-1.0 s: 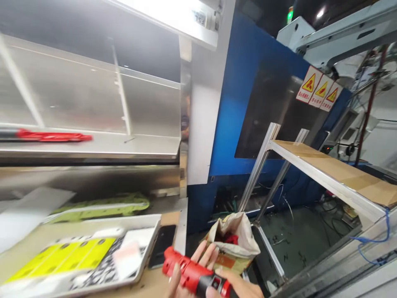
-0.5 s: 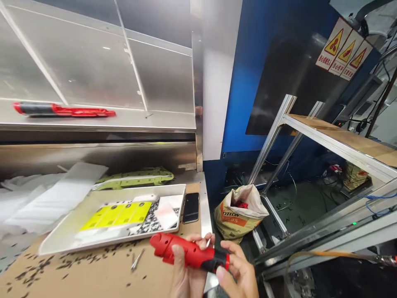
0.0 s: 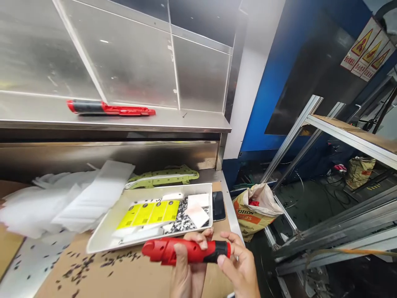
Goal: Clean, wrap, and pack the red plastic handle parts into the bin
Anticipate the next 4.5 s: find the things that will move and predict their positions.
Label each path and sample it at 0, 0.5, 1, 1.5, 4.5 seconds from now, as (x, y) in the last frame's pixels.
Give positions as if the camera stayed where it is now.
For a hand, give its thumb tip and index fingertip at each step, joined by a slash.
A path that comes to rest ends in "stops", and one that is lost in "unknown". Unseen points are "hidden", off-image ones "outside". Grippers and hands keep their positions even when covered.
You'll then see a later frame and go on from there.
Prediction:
red and black plastic handle part: (187, 251) (170, 257) (157, 242) (159, 243) (107, 276)
left hand: (181, 245)/(197, 244) (125, 282)/(150, 273) (153, 231)/(160, 232) (154, 231)/(159, 232) (101, 281)/(114, 259)
right hand: (220, 257)/(212, 249) (182, 252)/(182, 250) (186, 247)/(185, 242) (184, 265)/(187, 242) (199, 261)/(202, 257)

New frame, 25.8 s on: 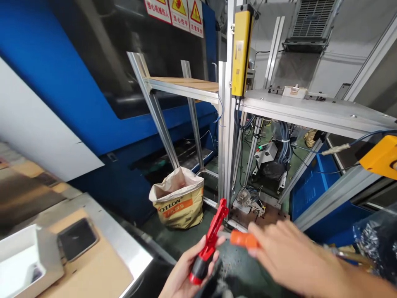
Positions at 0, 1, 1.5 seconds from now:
red and black plastic handle part: (209, 243) (206, 253) (201, 257)
orange air blow gun: (244, 240) (244, 263) (253, 264)
left hand: (208, 239)/(215, 232) (199, 268)/(199, 247) (191, 275)/(193, 255)
right hand: (250, 259)/(252, 249) (260, 264)/(257, 258) (266, 261)/(258, 241)

